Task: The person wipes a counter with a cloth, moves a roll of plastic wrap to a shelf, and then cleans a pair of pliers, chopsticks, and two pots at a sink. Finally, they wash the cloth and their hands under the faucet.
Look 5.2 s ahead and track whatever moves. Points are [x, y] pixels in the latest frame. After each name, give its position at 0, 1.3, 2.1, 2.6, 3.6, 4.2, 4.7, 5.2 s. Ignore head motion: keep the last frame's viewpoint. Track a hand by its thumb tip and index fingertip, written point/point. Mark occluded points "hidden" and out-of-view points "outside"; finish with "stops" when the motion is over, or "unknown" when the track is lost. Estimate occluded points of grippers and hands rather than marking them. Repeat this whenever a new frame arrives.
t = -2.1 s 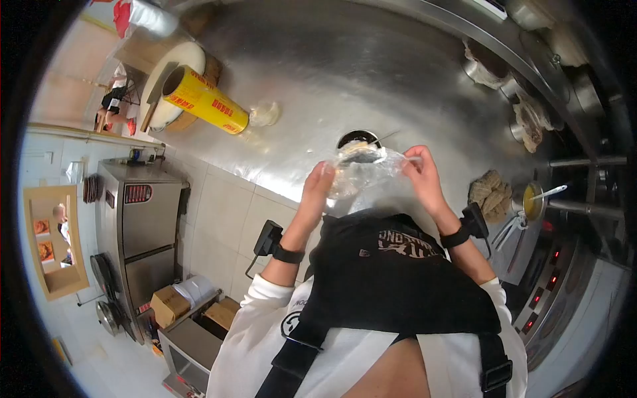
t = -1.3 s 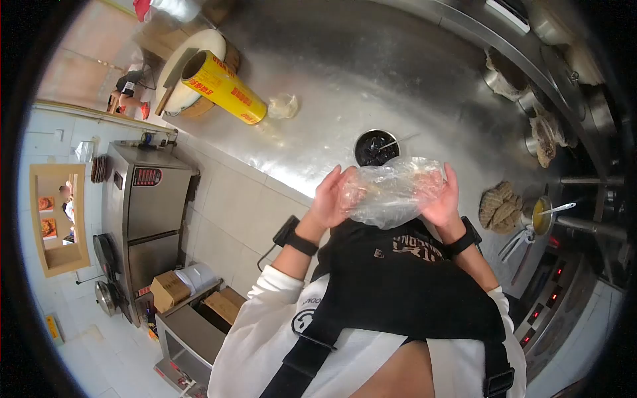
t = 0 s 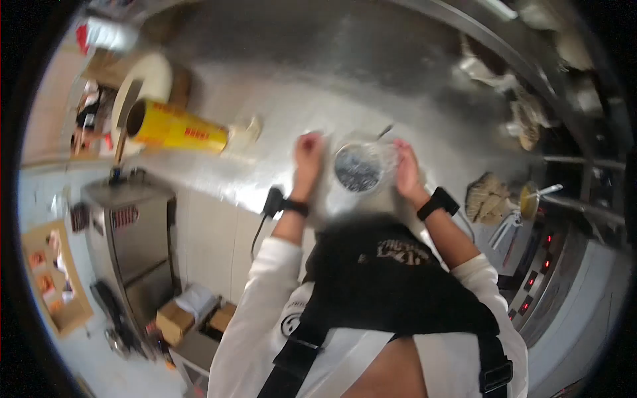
clear plastic cover: [360, 164] [499, 98] stops
crumpled yellowish plastic cover: [245, 131] [383, 180] [450, 240] [449, 241] [432, 174] [439, 173] [504, 181] [542, 160]
small steel pot of yellow oil: [527, 202] [521, 198] [468, 175] [431, 174] [431, 174] [432, 174] [502, 180] [541, 161]
left hand: [319, 142]/[316, 139] [372, 179]/[371, 174] [446, 228]/[449, 226] [457, 239]/[459, 229] [415, 152]/[416, 155] [393, 174]/[386, 166] [413, 209]/[414, 198] [414, 217]/[410, 207]
right hand: [406, 146]/[397, 142] [532, 216]/[533, 218] [485, 189]/[485, 191] [467, 204]/[448, 209] [460, 149]/[451, 149] [460, 180]/[461, 188] [516, 196]/[515, 200] [548, 176]/[545, 177]

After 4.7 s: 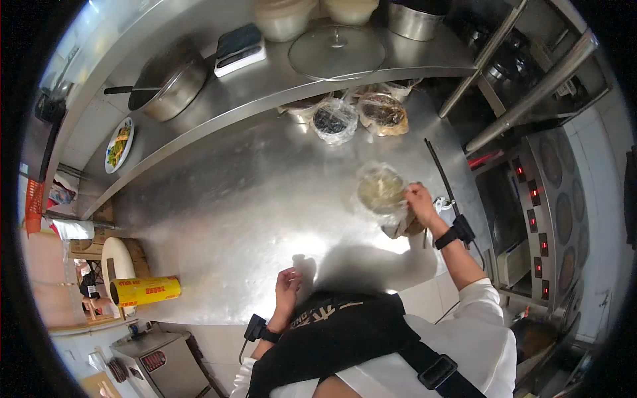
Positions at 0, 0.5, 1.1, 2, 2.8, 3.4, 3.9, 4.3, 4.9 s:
crumpled yellowish plastic cover: [382, 190] [430, 126] [420, 113] stops
small steel pot of yellow oil: [382, 190] [430, 126] [420, 113] stops
yellow roll of plastic wrap: [146, 291] [146, 291] [146, 291] [146, 291] [137, 282] [131, 274] hidden hidden hidden
brown cloth: [400, 225] [400, 225] [403, 211] [353, 246] [208, 291] [178, 323] [216, 292] [225, 283] [230, 258]
left hand: [297, 279]/[294, 269] [302, 283]/[298, 276] [309, 285]/[309, 282] [272, 303]/[265, 297] [145, 286]/[129, 290] [174, 296]/[136, 285] [215, 317]/[203, 304] [224, 303]/[214, 289] [233, 287]/[222, 278]
right hand: [405, 193]/[406, 197] [446, 133]/[444, 137] [402, 216]/[402, 192] [355, 256]/[353, 250] [187, 286]/[180, 270] [154, 322]/[141, 319] unknown

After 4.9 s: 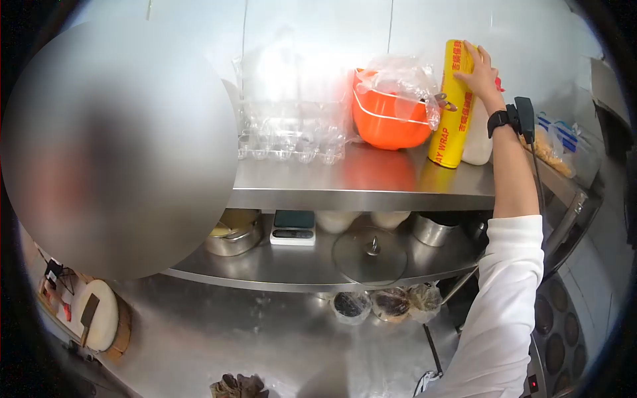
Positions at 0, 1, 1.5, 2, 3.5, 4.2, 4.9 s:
brown cloth: [239, 387] [224, 386] [212, 327] [135, 300] [157, 294] outside [424, 385]
long dark chopsticks: [434, 351] [434, 351] [434, 351] [434, 351] [434, 351] [434, 351] [390, 361]
metal pliers: [426, 382] [426, 382] [426, 382] [426, 382] [426, 382] [426, 382] [387, 390]
left hand: outside/[225, 397] [261, 396]/[251, 380] [231, 343]/[235, 329] [144, 313]/[142, 302] [162, 296]/[161, 288] outside/[310, 393] outside/[371, 393]
right hand: [459, 72]/[466, 42] [439, 136]/[443, 132] [412, 269]/[410, 263] outside outside outside [404, 387]/[409, 379]

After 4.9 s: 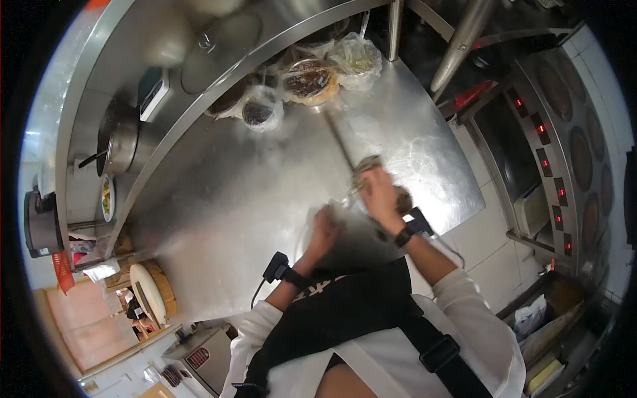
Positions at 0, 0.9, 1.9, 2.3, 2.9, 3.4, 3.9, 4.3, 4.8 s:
brown cloth: [381, 187] [353, 144] [409, 207] [387, 176] [381, 238] [265, 209] [229, 307] [229, 307] hidden
long dark chopsticks: [345, 154] [303, 177] [294, 200] [296, 209] [265, 220] [240, 291] outside outside outside
metal pliers: [352, 197] hidden [286, 229] [279, 237] [277, 237] [256, 308] outside outside outside
left hand: [338, 229]/[329, 208] [339, 212]/[329, 206] [298, 247]/[281, 235] [295, 248]/[289, 247] [277, 262]/[262, 261] [268, 321]/[270, 320] outside outside outside
right hand: [365, 191]/[365, 178] [350, 148]/[349, 135] [415, 214]/[416, 198] [387, 181]/[394, 164] [391, 248]/[388, 230] [285, 200]/[276, 185] [260, 338]/[254, 338] outside outside

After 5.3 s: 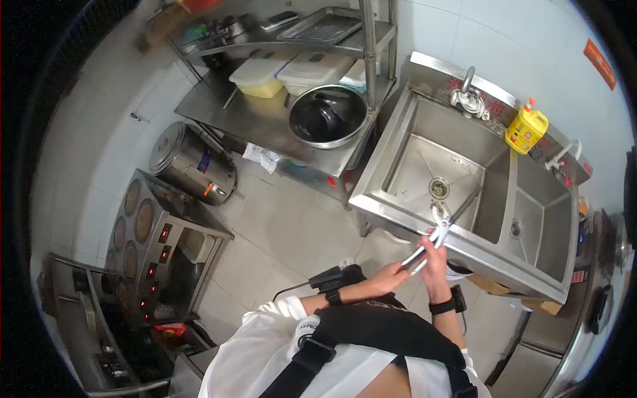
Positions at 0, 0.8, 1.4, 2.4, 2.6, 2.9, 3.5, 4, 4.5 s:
long dark chopsticks: [441, 229] [432, 164] [450, 125] [458, 137] [455, 139] [461, 143] [468, 141] [468, 130] [474, 147]
metal pliers: [431, 239] [469, 186] [444, 180] [423, 196] [420, 195] [425, 196] [427, 191] [425, 175] [425, 175]
small beige scouring pad: hidden [497, 123] [497, 123] [497, 121] [493, 120] [502, 117] [523, 110] [521, 111] hidden
left hand: [410, 270]/[409, 275] [395, 185]/[399, 189] [442, 166]/[441, 165] [449, 173]/[442, 167] [446, 174]/[440, 169] [449, 177]/[443, 171] [451, 173]/[445, 169] [453, 166]/[445, 164] [449, 176]/[443, 174]
right hand: [426, 238]/[429, 233] [463, 158]/[460, 156] [461, 159]/[460, 152] [496, 122]/[496, 121] [497, 117]/[499, 118] [513, 118]/[509, 117] [531, 99]/[531, 97] [531, 105]/[533, 106] [464, 154]/[462, 151]

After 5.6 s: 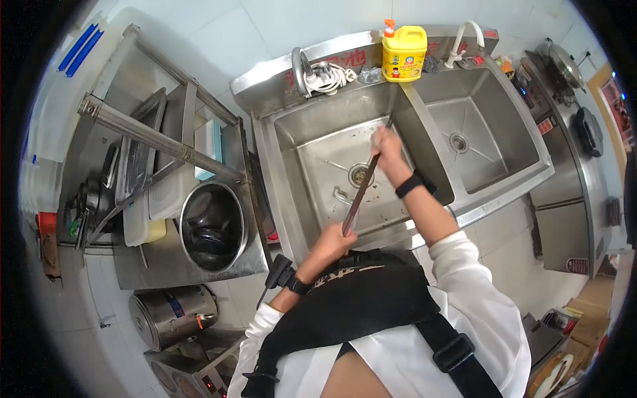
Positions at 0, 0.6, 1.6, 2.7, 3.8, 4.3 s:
long dark chopsticks: [363, 186] [366, 160] [376, 165] [319, 135] [331, 139] [296, 129]
metal pliers: [341, 198] [341, 198] [359, 212] [346, 203] [321, 202] [339, 188]
small beige scouring pad: [376, 142] [356, 168] [347, 188] [365, 175] [347, 175] [353, 181]
left hand: [356, 234]/[346, 238] [354, 225]/[345, 229] [356, 237]/[340, 241] [326, 216]/[318, 223] [323, 214]/[313, 217] [321, 207]/[313, 216]
right hand: [379, 129]/[376, 132] [362, 149]/[360, 153] [344, 183]/[338, 185] [360, 165]/[351, 168] [347, 171]/[342, 165] [350, 184]/[345, 164]

